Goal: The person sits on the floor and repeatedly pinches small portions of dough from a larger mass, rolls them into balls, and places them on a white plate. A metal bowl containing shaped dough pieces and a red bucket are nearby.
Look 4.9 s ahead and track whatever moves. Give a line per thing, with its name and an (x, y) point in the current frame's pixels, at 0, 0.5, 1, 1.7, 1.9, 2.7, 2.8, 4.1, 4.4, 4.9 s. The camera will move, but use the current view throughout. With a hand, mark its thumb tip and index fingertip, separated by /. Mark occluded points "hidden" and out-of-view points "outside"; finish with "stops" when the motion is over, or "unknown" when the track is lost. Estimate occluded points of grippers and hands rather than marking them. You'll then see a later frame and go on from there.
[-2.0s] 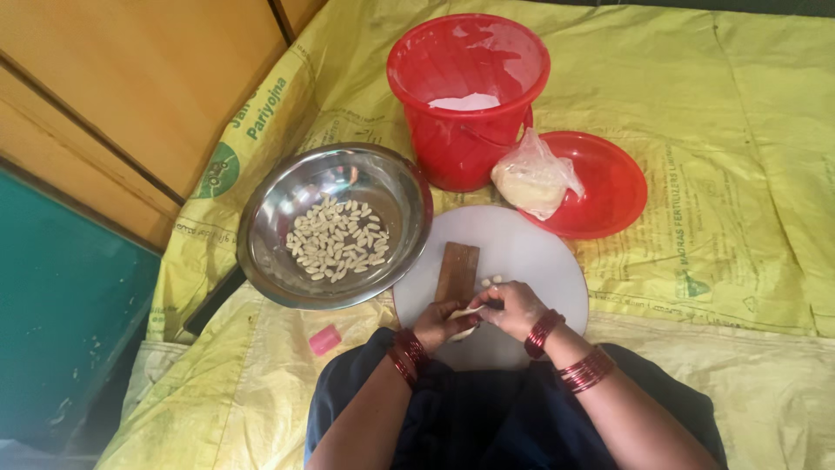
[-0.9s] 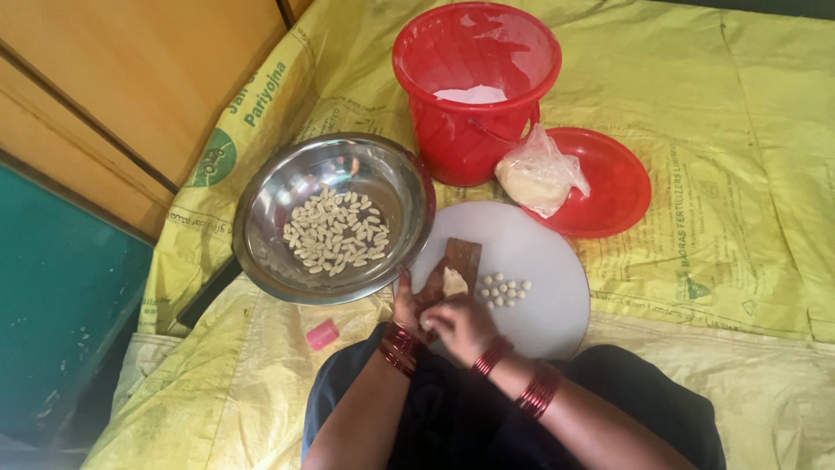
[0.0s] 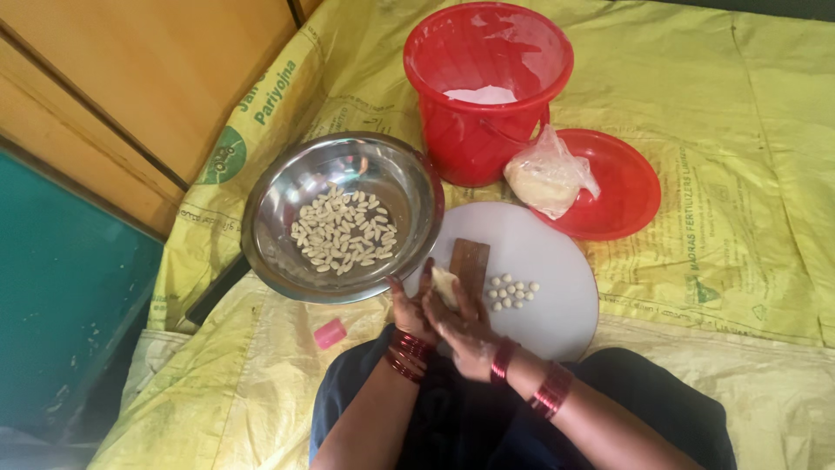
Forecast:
hand-sized dough lump: (444, 285) (434, 279) (436, 280) (452, 302) (453, 305) (472, 306) (472, 308) (430, 281) (434, 283) (441, 287)
small dough ball: hidden hidden (428, 312) (526, 276) (529, 278) hidden hidden (529, 281) stops
left hand: (382, 280)/(429, 264) (372, 267)/(421, 246) (375, 271)/(420, 252) (463, 294)/(462, 288) (465, 303)/(462, 293) (486, 320)/(485, 309) (482, 317)/(484, 311) (375, 276)/(414, 261) (386, 281)/(431, 267) (382, 280)/(413, 263)
right hand: (460, 343)/(426, 296) (462, 348)/(422, 306) (472, 342)/(432, 301) (523, 277)/(522, 270) (529, 279)/(523, 271) (481, 294)/(477, 287) (488, 293)/(482, 288) (444, 346)/(413, 316) (446, 330)/(423, 287) (452, 334)/(418, 289)

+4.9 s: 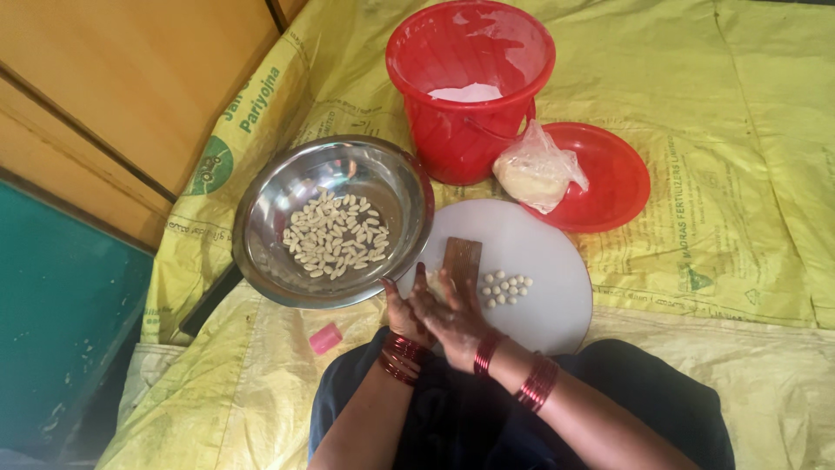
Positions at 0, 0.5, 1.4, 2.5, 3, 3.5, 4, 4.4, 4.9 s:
hand-sized dough lump: (436, 287) (433, 283) (426, 279) (430, 297) (448, 316) stops
small dough ball: hidden hidden hidden (451, 301) (472, 298) (487, 283) (512, 287) (533, 291) (533, 291)
left hand: (376, 283)/(408, 264) (368, 279)/(410, 260) (363, 280)/(408, 260) (417, 269)/(435, 264) (462, 297)/(466, 296) (453, 294)/(456, 291) (449, 295)/(457, 285) (447, 281)/(448, 283) (419, 275)/(469, 291)
right hand: (448, 334)/(411, 290) (450, 346)/(412, 305) (456, 342)/(413, 307) (447, 310)/(445, 290) (467, 306)/(460, 289) (488, 287)/(484, 281) (550, 264)/(546, 260) (543, 281)/(541, 275) (461, 300)/(454, 286)

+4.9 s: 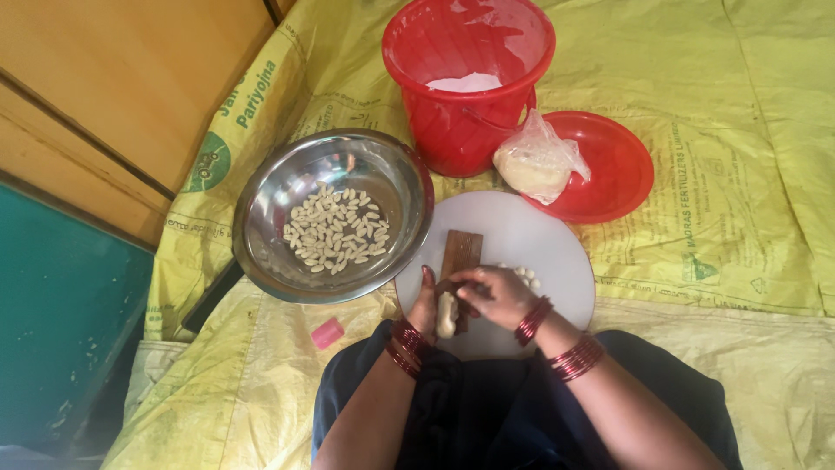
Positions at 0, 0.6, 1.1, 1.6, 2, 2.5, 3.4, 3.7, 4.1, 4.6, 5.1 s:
hand-sized dough lump: (446, 313) (462, 319) (457, 320) (460, 312) (447, 279) (451, 286) (457, 288) (438, 281) (432, 280) (435, 281) (445, 285)
small dough ball: hidden hidden hidden (489, 272) hidden hidden hidden (423, 306) (423, 307) (422, 308) (429, 311)
left hand: (420, 271)/(471, 285) (463, 287)/(478, 304) (464, 291)/(473, 306) (453, 281)/(468, 284) (385, 270)/(421, 256) (385, 270)/(419, 251) (377, 280)/(420, 257) (368, 278)/(415, 255) (365, 273)/(410, 253) (371, 275)/(414, 255) (385, 278)/(432, 260)
right hand: (462, 295)/(455, 281) (477, 285)/(474, 280) (472, 298)/(472, 288) (489, 272)/(484, 268) (429, 314)/(421, 304) (443, 335)/(414, 287) (454, 337)/(415, 289) (466, 336)/(426, 292) (468, 346)/(426, 304) (469, 334)/(425, 293) (462, 331)/(425, 289)

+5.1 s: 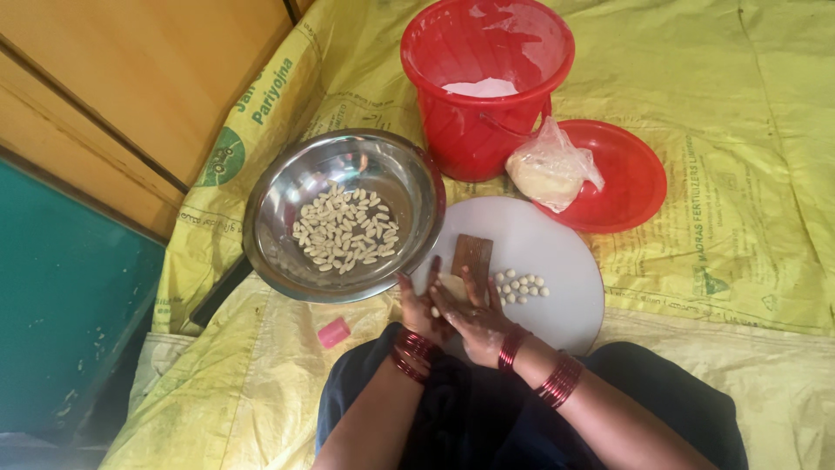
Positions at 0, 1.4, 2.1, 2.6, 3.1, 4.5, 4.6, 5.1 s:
hand-sized dough lump: (451, 286) (450, 312) (464, 315) stops
small dough ball: (436, 312) hidden hidden (550, 279) stops
left hand: (392, 277)/(440, 260) (461, 289)/(465, 297) (475, 308)/(477, 292) (471, 299)/(483, 304) (471, 292)/(481, 309) (467, 292)/(473, 292) (469, 290)/(473, 296) (473, 297)/(481, 301)
right hand: (468, 333)/(432, 289) (557, 296)/(553, 291) (504, 307)/(488, 279) (485, 301)/(475, 293) (478, 302)/(478, 291) (470, 296)/(469, 283) (475, 296)/(473, 286) (492, 279)/(490, 274)

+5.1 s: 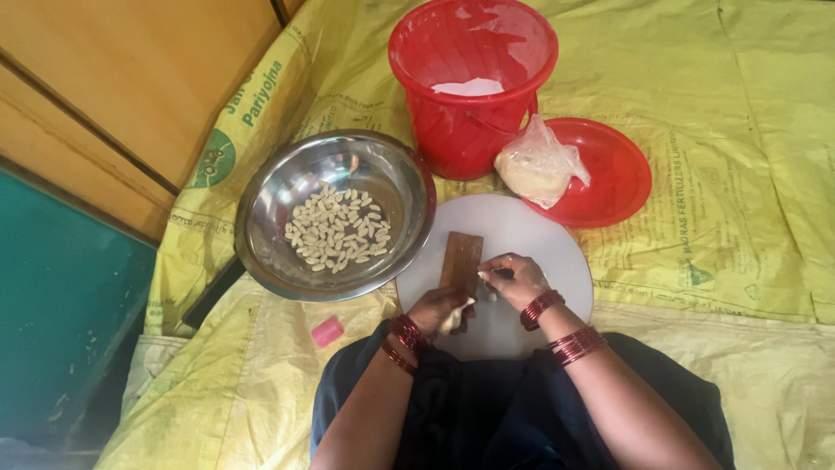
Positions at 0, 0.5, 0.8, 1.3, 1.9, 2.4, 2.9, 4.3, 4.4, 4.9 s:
hand-sized dough lump: (453, 317) (437, 310) (445, 306) (438, 294) (431, 280) (433, 280) (440, 282) (453, 319) stops
small dough ball: (483, 275) (463, 284) (438, 295) hidden hidden hidden (426, 306) (537, 270) stops
left hand: (466, 296)/(474, 300) (430, 267)/(438, 292) (402, 268)/(443, 262) (381, 271)/(437, 256) (365, 270)/(420, 250) (366, 269)/(422, 247) (376, 278)/(424, 262) (464, 291)/(476, 290) (468, 299)/(478, 291) (469, 300)/(478, 301)
right hand: (485, 278)/(483, 273) (468, 286)/(464, 277) (443, 298)/(440, 290) (451, 329)/(414, 289) (454, 342)/(411, 308) (466, 336)/(422, 302) (463, 327)/(428, 288) (466, 322)/(452, 297) (464, 322)/(456, 300) (476, 315)/(461, 300)

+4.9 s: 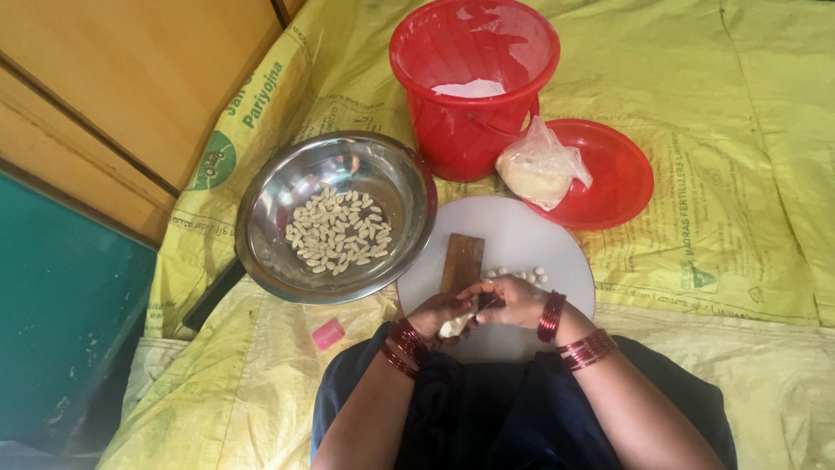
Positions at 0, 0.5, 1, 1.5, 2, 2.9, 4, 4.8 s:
hand-sized dough lump: (455, 324) (459, 325) (462, 324) (432, 286) (433, 281) (434, 282) (455, 308) (455, 322)
small dough ball: hidden hidden (487, 281) hidden hidden (426, 321) hidden hidden
left hand: (470, 301)/(479, 302) (473, 297)/(477, 320) (472, 302)/(479, 307) (378, 273)/(410, 254) (369, 261)/(421, 246) (373, 274)/(414, 254) (465, 310)/(466, 281) (465, 288)/(470, 313)
right hand: (478, 316)/(462, 301) (474, 303)/(470, 296) (488, 281)/(477, 274) (431, 334)/(415, 313) (445, 353)/(415, 306) (431, 331)/(422, 315) (498, 278)/(489, 270) (473, 304)/(474, 298)

